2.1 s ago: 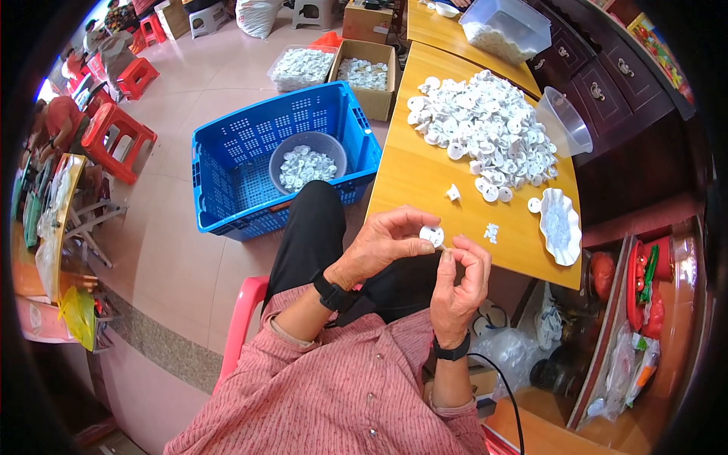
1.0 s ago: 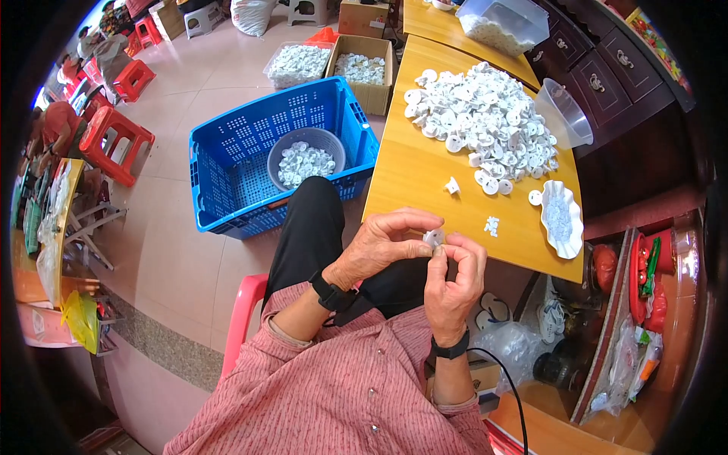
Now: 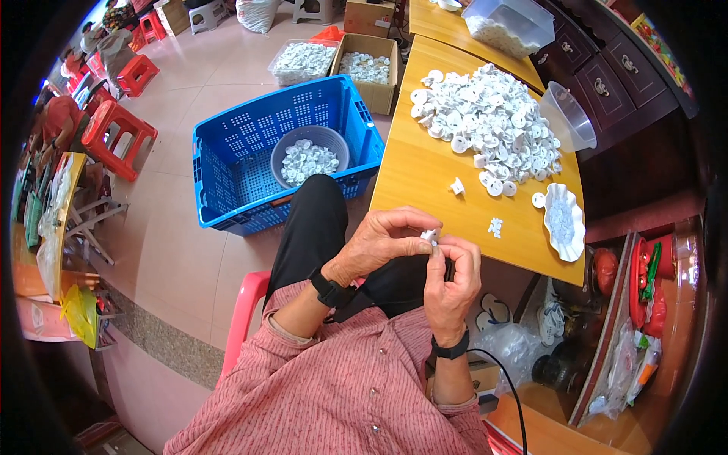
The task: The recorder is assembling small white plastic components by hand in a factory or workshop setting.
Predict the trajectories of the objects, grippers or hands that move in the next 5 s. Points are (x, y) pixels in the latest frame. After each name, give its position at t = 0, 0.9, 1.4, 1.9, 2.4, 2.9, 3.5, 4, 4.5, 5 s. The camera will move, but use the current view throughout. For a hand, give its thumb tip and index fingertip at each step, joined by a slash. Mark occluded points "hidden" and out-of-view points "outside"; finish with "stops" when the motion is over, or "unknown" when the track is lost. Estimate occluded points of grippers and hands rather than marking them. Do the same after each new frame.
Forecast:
white round plastic part: (456, 187) (456, 187) (456, 187) (456, 187) (456, 187) (456, 187) (456, 187) (456, 187) (458, 201) (462, 209)
left hand: (426, 248)/(437, 224) (429, 249)/(439, 229) (431, 248)/(438, 232) (429, 251)/(439, 233) (425, 249)/(436, 227) (428, 250)/(440, 230) (352, 121)/(340, 114) (455, 194)/(461, 178) (449, 203)/(458, 188) (453, 215)/(466, 199)
right hand: (436, 251)/(443, 251) (437, 251)/(444, 252) (436, 252)/(443, 253) (437, 251)/(443, 251) (442, 249)/(443, 253) (440, 249)/(443, 252) (432, 245)/(436, 248) (473, 241)/(486, 234) (476, 242)/(484, 235) (448, 242)/(467, 232)

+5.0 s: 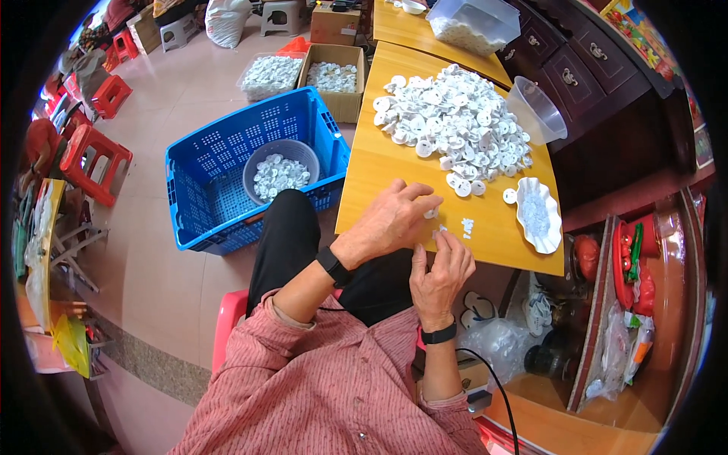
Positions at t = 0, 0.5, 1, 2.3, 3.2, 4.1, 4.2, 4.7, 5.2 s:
white round plastic part: (430, 213) (415, 213) (400, 214) (415, 253) (413, 250) (410, 241) stops
tiny white plastic pin: hidden (432, 233) (425, 239) hidden (427, 245) (420, 250) stops
left hand: (422, 219)/(433, 202) (414, 222)/(422, 206) (406, 225)/(405, 205) (417, 259)/(426, 246) (414, 258)/(423, 240) (406, 246)/(414, 231) (406, 245)/(413, 231) (408, 251)/(414, 231) (410, 250)/(413, 228)
right hand: (420, 247)/(438, 235) (416, 252)/(430, 240) (423, 251)/(427, 246) (429, 248)/(433, 247) (431, 250)/(432, 249) (418, 254)/(420, 256) (422, 254)/(423, 256) (419, 254)/(421, 253) (417, 254)/(418, 253)

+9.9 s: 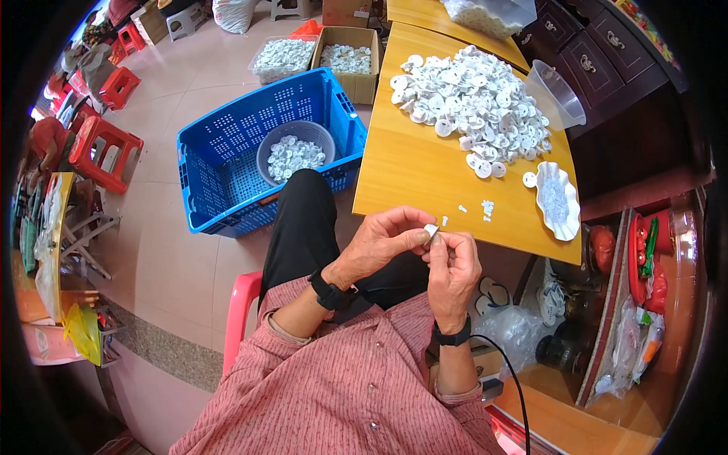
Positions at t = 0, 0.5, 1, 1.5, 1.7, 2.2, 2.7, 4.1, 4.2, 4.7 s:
left hand: (422, 233)/(432, 222) (419, 231)/(429, 221) (417, 227)/(428, 219) (418, 228)/(428, 221) (417, 225)/(428, 218) (416, 223)/(427, 216) (406, 217)/(424, 213) (407, 150)/(404, 144) (430, 165)/(426, 157) (462, 172)/(465, 166)
right hand: (437, 238)/(439, 242) (434, 239)/(435, 242) (435, 237)/(434, 241) (430, 240)/(434, 244) (427, 238)/(431, 242) (423, 237)/(427, 243) (430, 237)/(429, 242) (437, 234)/(441, 239) (449, 233)/(453, 236) (449, 231)/(455, 223)

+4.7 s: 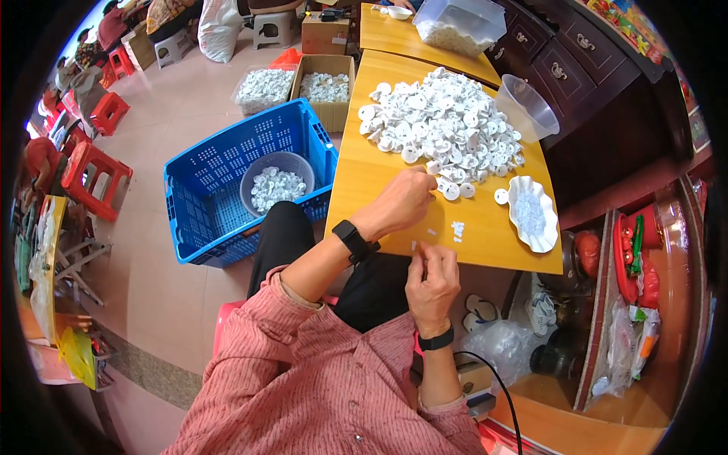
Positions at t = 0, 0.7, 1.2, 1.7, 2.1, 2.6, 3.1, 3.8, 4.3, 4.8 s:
white round plastic part: hidden hidden hidden (391, 212) (391, 212) (391, 212) (403, 216) (412, 251) stops
left hand: (429, 196)/(433, 189) (447, 200)/(445, 195) (409, 215)/(405, 208) (407, 241)/(406, 238) (411, 249)/(410, 257) (402, 247)/(401, 255) (402, 218)/(399, 207) (401, 250)/(409, 236) (403, 262)/(409, 238) (406, 268)/(409, 245)
right hand: (420, 254)/(425, 246) (414, 259)/(416, 251) (423, 256)/(428, 255) (425, 254)/(422, 254) (418, 255)/(418, 253) (410, 261)/(414, 245) (417, 259)/(419, 252) (423, 259)/(428, 258) (421, 260)/(426, 260) (419, 260)/(423, 262)

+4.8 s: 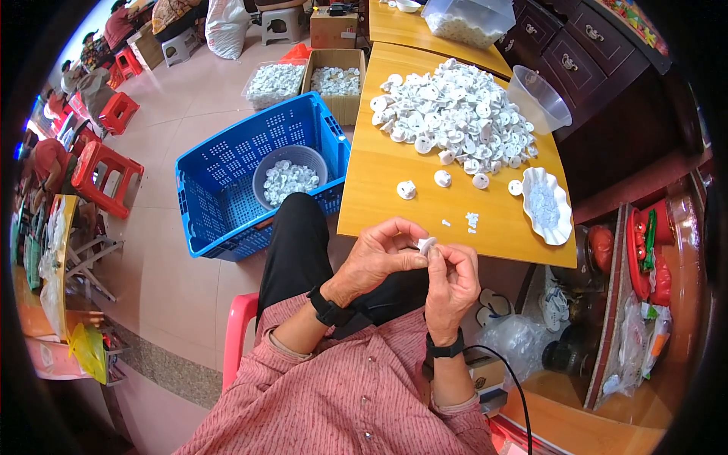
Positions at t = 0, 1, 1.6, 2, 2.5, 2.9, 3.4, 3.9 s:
white round plastic part: (427, 245) (419, 248) (331, 165) hidden hidden hidden hidden hidden
white round plastic part: (406, 190) (406, 190) (406, 190) (406, 190) (410, 203) (413, 214) (423, 238) (425, 245)
tiny white plastic pin: (446, 223) (446, 223) (446, 223) hidden hidden hidden (446, 244) (435, 249)
left hand: (421, 258)/(424, 235) (418, 263)/(419, 240) (332, 169)/(329, 160) (362, 168)/(352, 156) (414, 202)/(414, 191) (414, 219)/(416, 206) (412, 232)/(426, 223) (413, 239)/(428, 231)
right hand: (435, 251)/(438, 253) (431, 252)/(434, 255) (433, 250)/(433, 251) (435, 239)/(449, 223) (427, 253)/(437, 233) (435, 249)/(438, 242) (447, 248)/(447, 243) (443, 250)/(444, 245)

